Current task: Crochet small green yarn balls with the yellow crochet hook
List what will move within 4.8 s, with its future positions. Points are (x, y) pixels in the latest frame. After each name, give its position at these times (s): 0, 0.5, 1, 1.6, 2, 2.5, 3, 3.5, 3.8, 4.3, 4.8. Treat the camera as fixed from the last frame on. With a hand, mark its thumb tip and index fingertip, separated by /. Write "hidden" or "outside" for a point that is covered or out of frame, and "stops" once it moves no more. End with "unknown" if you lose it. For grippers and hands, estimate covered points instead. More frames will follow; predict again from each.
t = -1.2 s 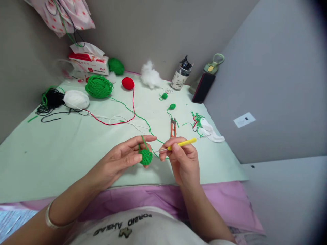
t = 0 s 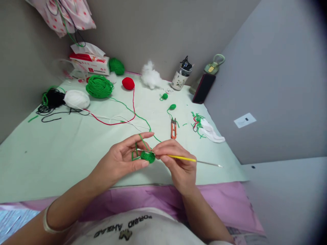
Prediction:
yellow crochet hook: (183, 159) (182, 147) (184, 148) (167, 189) (189, 154) (183, 145) (181, 152) (173, 117) (177, 116) (170, 116) (169, 118)
green crochet piece with working yarn: (148, 157) (148, 158) (147, 158) (148, 153) (145, 156) (148, 161) (150, 154) (158, 134) (159, 131) (153, 131) (155, 134)
left hand: (150, 161)/(153, 135) (152, 162)/(153, 137) (150, 160)/(155, 142) (149, 151)/(151, 135) (150, 159)/(153, 134) (148, 157)/(156, 138) (154, 158)/(154, 132) (165, 139)/(164, 113) (166, 135)/(157, 109) (159, 136)/(157, 110) (159, 132)/(162, 118)
right hand: (161, 155)/(156, 153) (166, 148)/(159, 148) (166, 151)/(157, 153) (152, 162)/(143, 161) (169, 153)/(163, 151) (170, 146)/(164, 147) (161, 149)/(155, 148) (159, 129)/(155, 127) (163, 126)/(160, 126) (158, 117)/(157, 126) (157, 119)/(158, 128)

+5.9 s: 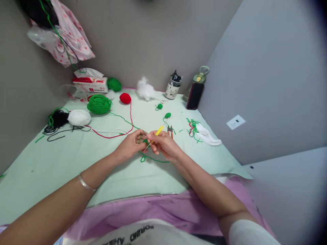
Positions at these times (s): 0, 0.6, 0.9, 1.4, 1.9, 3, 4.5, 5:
yellow crochet hook: (158, 131) (161, 130) (160, 131) (171, 155) (178, 155) (172, 160) (175, 162) (175, 145)
green crochet piece with working yarn: (146, 142) (146, 138) (145, 138) (149, 154) (159, 156) (155, 156) (146, 156) (146, 158)
left hand: (152, 145)/(149, 139) (151, 138)/(150, 135) (151, 140)/(151, 133) (150, 146)/(151, 128) (133, 133)/(136, 128) (95, 170)/(130, 167) (149, 159)/(141, 131) (147, 163)/(145, 138)
right hand: (146, 134)/(149, 142) (149, 130)/(151, 138) (147, 131)/(147, 139) (152, 152)/(143, 147) (161, 151)/(158, 151) (153, 157)/(153, 151) (157, 152)/(151, 148) (167, 146)/(160, 150)

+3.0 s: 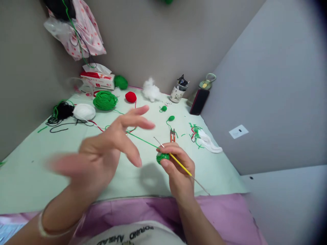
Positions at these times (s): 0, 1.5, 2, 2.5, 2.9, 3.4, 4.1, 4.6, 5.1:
yellow crochet hook: (180, 164) (183, 166) (184, 149) (186, 173) (185, 169) (175, 195) (183, 159) (185, 149) (182, 150)
green crochet piece with working yarn: (163, 158) (152, 157) (152, 159) (150, 158) (151, 158) (155, 159) (153, 164) (152, 165) (150, 163)
left hand: (120, 167)/(140, 167) (156, 160)/(148, 131) (153, 164)/(153, 139) (151, 161)/(154, 142) (151, 160)/(153, 142) (155, 158)/(157, 140) (155, 164)/(158, 140) (153, 164)/(160, 145) (156, 169)/(157, 145)
right hand: (161, 159)/(162, 153) (164, 155)/(160, 150) (176, 149)/(169, 153) (163, 164)/(155, 163) (163, 162)/(154, 161) (159, 168)/(152, 166) (166, 158)/(161, 158) (174, 151)/(168, 155) (170, 153)/(163, 156)

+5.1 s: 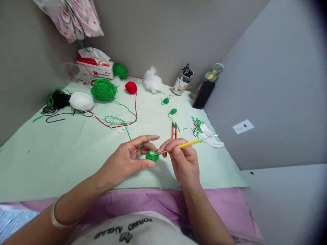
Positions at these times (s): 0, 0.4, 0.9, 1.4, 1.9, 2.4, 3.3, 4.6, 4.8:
yellow crochet hook: (187, 144) (189, 153) (168, 189) (192, 155) (186, 152) (186, 152) (180, 148) (182, 146) (186, 149)
green crochet piece with working yarn: (152, 157) (150, 157) (154, 154) (149, 156) (147, 162) (153, 160) (147, 158) stops
left hand: (159, 163)/(160, 138) (157, 162)/(158, 137) (155, 151)/(158, 136) (155, 159)/(156, 136) (151, 150)/(163, 146) (154, 156)/(161, 142) (157, 166)/(157, 139) (157, 168)/(162, 147) (155, 164)/(160, 146)
right hand: (174, 147)/(166, 150) (169, 153)/(161, 155) (157, 160)/(150, 160) (174, 153)/(169, 153) (172, 154)/(166, 155) (170, 152)/(164, 153) (167, 151)/(161, 152) (175, 149)/(168, 155) (173, 152)/(165, 156)

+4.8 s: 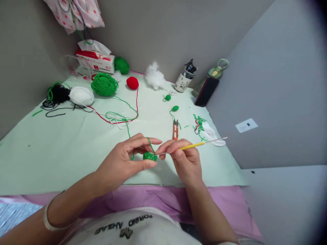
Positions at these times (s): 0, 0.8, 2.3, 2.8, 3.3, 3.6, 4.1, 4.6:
yellow crochet hook: (190, 146) (185, 160) (189, 149) (188, 147) (185, 164) (184, 159) (179, 160) (184, 153)
left hand: (157, 161)/(162, 143) (154, 156)/(159, 140) (149, 155)/(158, 139) (149, 149)/(162, 141) (158, 162)/(160, 137) (158, 168)/(161, 145) (156, 163)/(156, 133) (155, 159)/(154, 131)
right hand: (176, 150)/(168, 153) (164, 157)/(155, 156) (176, 149)/(170, 150) (173, 148)/(168, 149) (163, 158)/(157, 155) (161, 155)/(156, 152) (160, 156)/(155, 153) (167, 150)/(164, 148)

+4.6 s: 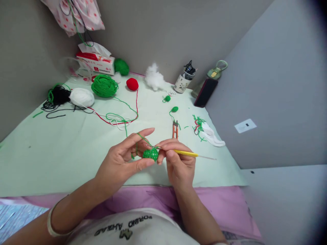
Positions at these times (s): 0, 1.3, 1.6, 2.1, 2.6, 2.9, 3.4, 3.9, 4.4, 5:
yellow crochet hook: (184, 153) (189, 145) (189, 167) (189, 166) (187, 144) (190, 147) (186, 162) (188, 145) (186, 160) (169, 172)
left hand: (155, 159)/(154, 132) (152, 161)/(159, 138) (152, 156)/(154, 134) (152, 152)/(154, 132) (149, 155)/(156, 140) (147, 149)/(160, 141) (157, 161)/(159, 137) (154, 162)/(159, 140) (148, 157)/(158, 141) (148, 155)/(156, 141)
right hand: (167, 150)/(164, 149) (175, 148)/(165, 152) (164, 159)/(153, 157) (165, 157)/(159, 152) (175, 144)/(168, 147) (175, 146)/(168, 148) (164, 153)/(158, 151) (174, 148)/(165, 152) (164, 157)/(156, 159) (155, 159)/(146, 161)

